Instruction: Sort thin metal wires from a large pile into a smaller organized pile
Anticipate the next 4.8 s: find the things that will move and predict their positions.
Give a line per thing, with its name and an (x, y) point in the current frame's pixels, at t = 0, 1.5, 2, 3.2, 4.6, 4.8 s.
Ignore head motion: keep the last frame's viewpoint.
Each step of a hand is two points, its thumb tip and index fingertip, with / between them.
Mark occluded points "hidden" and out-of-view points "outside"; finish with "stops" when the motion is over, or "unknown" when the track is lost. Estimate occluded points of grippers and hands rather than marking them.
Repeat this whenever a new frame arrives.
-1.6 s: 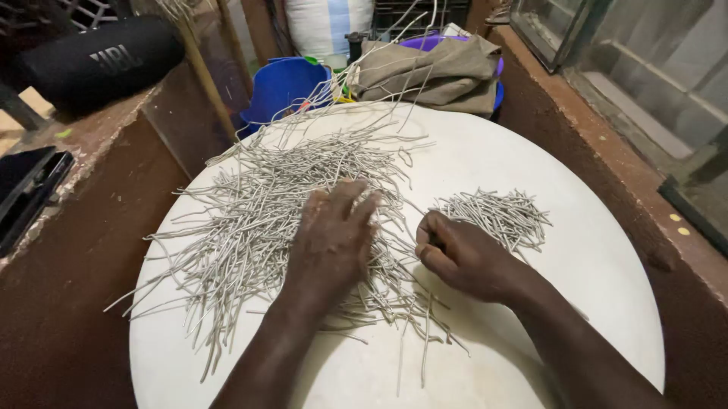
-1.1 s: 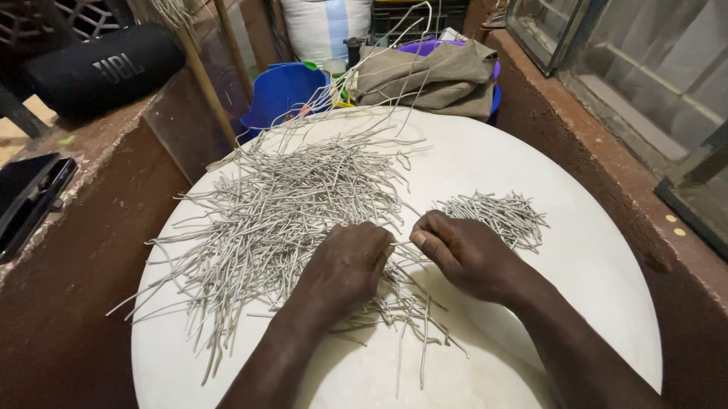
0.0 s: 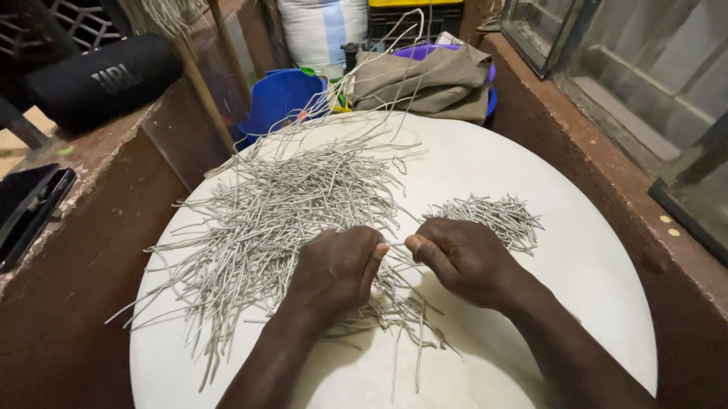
thin gray metal wire: (396, 244) (392, 233) (415, 254) (379, 238) (377, 238) (386, 251)
left hand: (385, 248)/(380, 250) (377, 237)/(387, 245) (389, 268)/(406, 250) (372, 243)/(386, 231) (367, 239)/(385, 234) (372, 265)/(369, 269)
right hand: (412, 238)/(424, 261) (401, 234)/(402, 269) (431, 255)/(449, 284) (388, 243)/(396, 280) (377, 245)/(373, 273) (403, 258)/(417, 287)

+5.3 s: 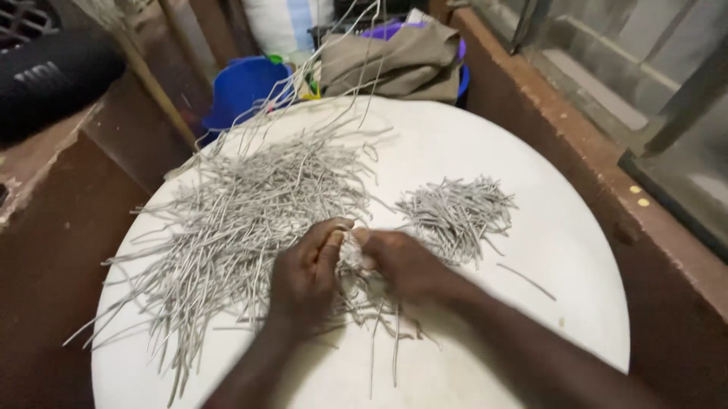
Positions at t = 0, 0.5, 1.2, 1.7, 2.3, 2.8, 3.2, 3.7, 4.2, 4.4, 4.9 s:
thin gray metal wire: (348, 229) (343, 227) (362, 230) (368, 238) (426, 213) hidden hidden hidden hidden hidden hidden
left hand: (337, 238)/(345, 225) (322, 228)/(323, 221) (354, 240)/(375, 217) (374, 259)/(359, 202) (284, 230)/(287, 221) (304, 220)/(316, 218) (320, 230)/(316, 191) (324, 233)/(317, 238) (343, 240)/(340, 225) (344, 243)/(342, 245) (325, 234)/(336, 235)
right hand: (357, 228)/(344, 264) (362, 238)/(367, 254) (362, 248)/(358, 258) (378, 234)/(374, 246) (429, 211)/(446, 221) (371, 230)/(370, 211) (382, 232)/(374, 230) (388, 222)/(383, 234) (384, 229)/(382, 241) (377, 227)/(381, 243) (346, 245)/(346, 280)

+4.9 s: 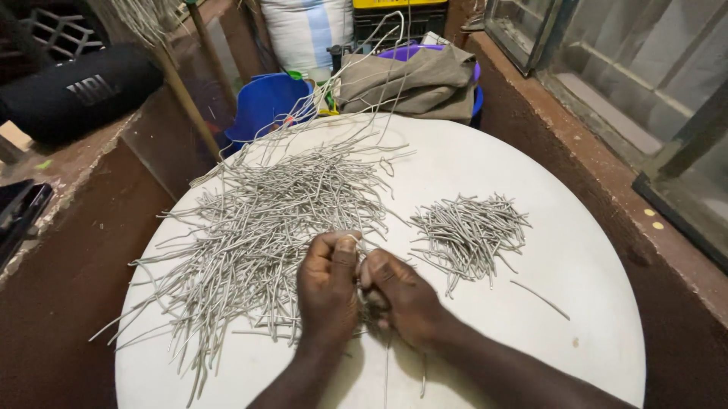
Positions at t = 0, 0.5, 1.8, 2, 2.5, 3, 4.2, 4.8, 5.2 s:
thin gray metal wire: (362, 243) (380, 272) (373, 248) (377, 267) (377, 269) (370, 273) (360, 262) (455, 206) hidden
left hand: (348, 242)/(358, 244) (368, 274)/(358, 276) (363, 252)/(362, 254) (367, 269)/(364, 266) (367, 271)/(361, 271) (360, 271)/(351, 283) (346, 239)/(368, 234) (318, 232)/(329, 219) (342, 291)/(342, 281)
right hand: (368, 254)/(366, 288) (393, 275)/(408, 302) (381, 251)/(388, 281) (391, 263)/(409, 274) (392, 265)/(413, 276) (377, 270)/(413, 285) (370, 262)/(364, 274) (462, 214)/(460, 210) (457, 217)/(456, 204)

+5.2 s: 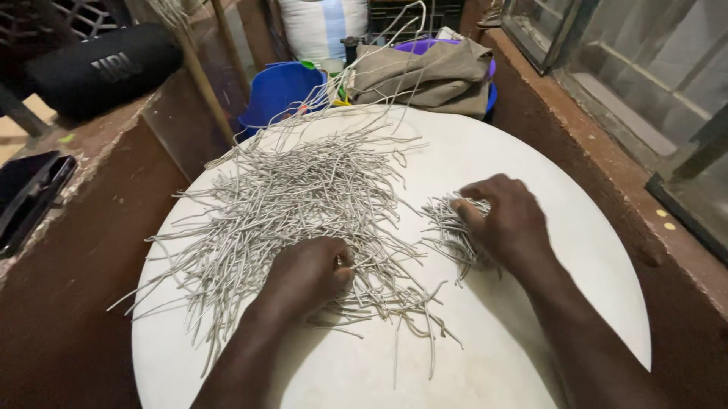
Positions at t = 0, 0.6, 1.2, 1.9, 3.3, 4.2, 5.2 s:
thin gray metal wire: hidden (383, 238) (381, 241) (379, 248) (378, 242) (382, 239) (408, 223)
left hand: (347, 277)/(347, 267) (365, 249)/(375, 246) (367, 247)/(369, 251) (345, 253)/(352, 245) (354, 247)/(352, 250) (371, 242)/(375, 240) (345, 222)/(356, 218)
right hand: (463, 208)/(462, 196) (398, 240)/(394, 235) (397, 242)/(390, 238) (393, 254)/(410, 264) (404, 240)/(401, 243) (387, 243)/(394, 272) (426, 219)/(410, 224)

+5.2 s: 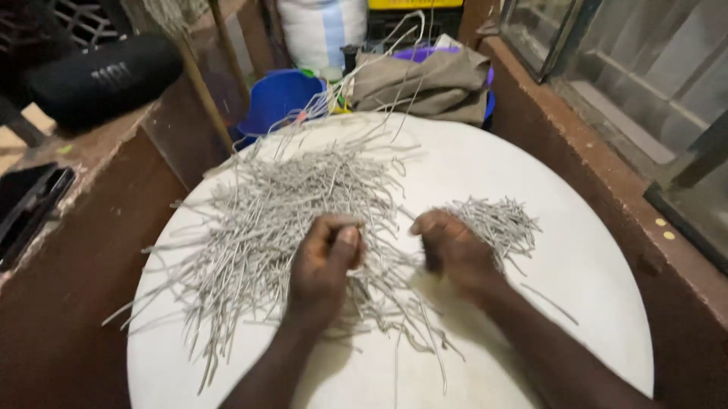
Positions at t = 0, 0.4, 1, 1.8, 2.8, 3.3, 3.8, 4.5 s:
thin gray metal wire: (412, 231) (397, 246) (461, 212) hidden hidden hidden hidden hidden
thin gray metal wire: hidden hidden hidden hidden (372, 217) (389, 237) (374, 224) (371, 242)
left hand: (349, 230)/(360, 226) (376, 241)/(386, 230) (281, 225)/(287, 213) (301, 227)/(301, 219) (316, 218)/(319, 207) (343, 240)/(350, 232) (343, 231)/(348, 223) (328, 245)/(354, 234)
right hand: (430, 227)/(414, 232) (405, 251)/(403, 255) (465, 204)/(475, 202) (425, 226)/(431, 223) (443, 225)/(430, 218) (426, 241)/(430, 251) (425, 237)/(410, 233) (422, 256)/(403, 238)

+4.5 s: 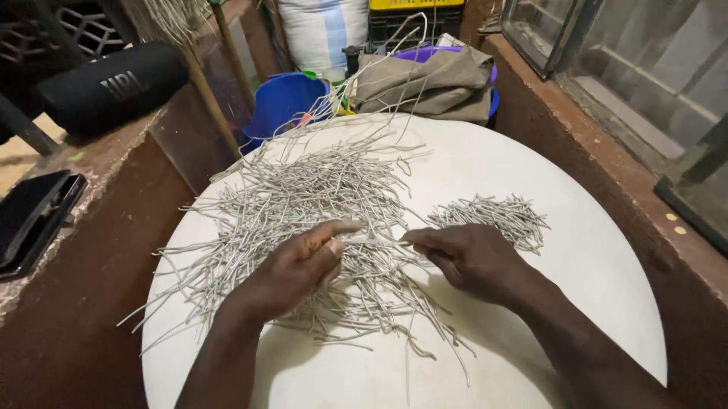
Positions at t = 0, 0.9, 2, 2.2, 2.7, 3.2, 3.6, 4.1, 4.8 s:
thin gray metal wire: (375, 241) (382, 227) (340, 232) (402, 245) (366, 240) (368, 226) (389, 243) (404, 260) (376, 241)
left hand: (333, 246)/(359, 233) (340, 237)/(357, 232) (308, 212)/(330, 203) (365, 253)/(373, 246) (333, 239)/(320, 263) (314, 216)/(335, 215) (363, 243)/(366, 239) (381, 269)/(376, 271) (361, 240)/(374, 242)
right hand: (427, 254)/(408, 237) (436, 239)/(421, 234) (375, 266)/(353, 254) (450, 250)/(433, 240) (415, 259)/(398, 243) (412, 247)/(406, 252) (421, 245)/(414, 249) (424, 259)/(427, 262) (387, 249)/(383, 287)

